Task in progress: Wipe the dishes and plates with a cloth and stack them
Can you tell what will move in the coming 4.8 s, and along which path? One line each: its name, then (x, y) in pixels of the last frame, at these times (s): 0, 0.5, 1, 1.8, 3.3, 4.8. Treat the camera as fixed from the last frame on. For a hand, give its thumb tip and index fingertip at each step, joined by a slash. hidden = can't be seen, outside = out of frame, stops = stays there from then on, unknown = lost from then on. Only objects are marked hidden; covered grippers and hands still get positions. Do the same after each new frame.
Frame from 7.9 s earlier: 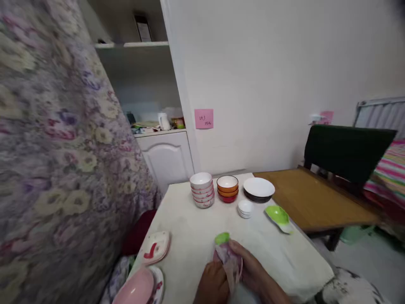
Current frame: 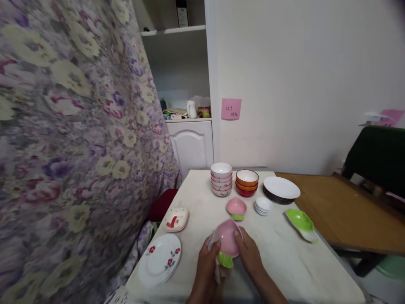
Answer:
pale wiping cloth: (214, 243) (218, 235) (220, 237) (224, 234) (220, 242) (228, 236)
pink dish with green leaf handle: (228, 240) (231, 242) (233, 244) (231, 256) (236, 254) (228, 264)
left hand: (221, 239)/(220, 232) (221, 238)/(221, 225) (224, 241)/(222, 230) (226, 234)/(231, 235) (227, 239)/(227, 234) (228, 235)/(226, 238)
right hand: (236, 231)/(231, 228) (236, 236)/(232, 241) (237, 236)/(235, 242) (237, 255)/(235, 250) (244, 253)/(238, 249) (240, 253)/(231, 247)

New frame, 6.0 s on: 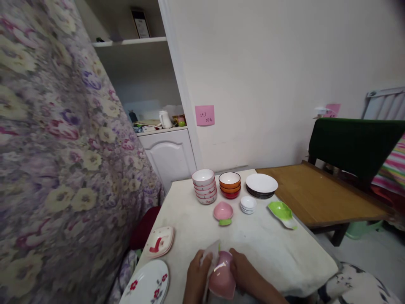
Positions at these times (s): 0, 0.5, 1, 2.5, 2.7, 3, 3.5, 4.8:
pale wiping cloth: (217, 252) (214, 259) (214, 255) hidden (219, 256) (216, 240) (219, 242) (218, 238)
pink dish with green leaf handle: (222, 275) (223, 270) (224, 259) (218, 243) (220, 245) (226, 260) (228, 256) (228, 257)
right hand: (229, 260)/(224, 262) (229, 258)/(227, 258) (232, 252)/(229, 249) (231, 243)/(228, 232) (233, 244)/(229, 234) (231, 247)/(226, 238) (234, 244)/(229, 238) (236, 243)/(231, 241)

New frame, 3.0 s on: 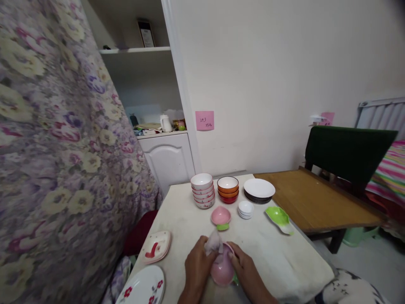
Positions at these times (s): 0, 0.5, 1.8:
left hand: (214, 253)/(213, 248) (220, 258)/(218, 251) (214, 247)/(214, 247)

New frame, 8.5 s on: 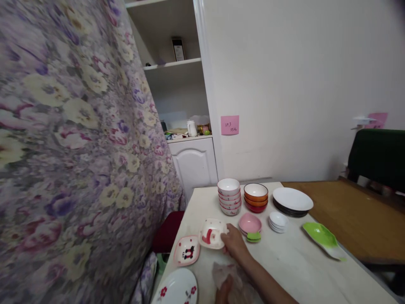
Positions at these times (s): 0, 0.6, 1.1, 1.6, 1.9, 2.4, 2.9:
pale wiping cloth: (228, 279) (229, 255) (233, 254) (237, 253) (231, 261) (233, 260) (235, 259)
white square dish with red cartoon print: (213, 234) (247, 286) (253, 275) (255, 283) (257, 278) (257, 275) (260, 273)
left hand: (232, 268)/(235, 265) (241, 262)/(237, 250) (248, 265)/(243, 253) (251, 268)/(247, 258) (248, 268)/(240, 257) unknown
right hand: (224, 235)/(220, 232) (261, 287)/(252, 275) (264, 280)/(254, 265) (266, 285)/(256, 264) (264, 276)/(262, 270) (266, 286)/(262, 271) (267, 285)/(265, 267)

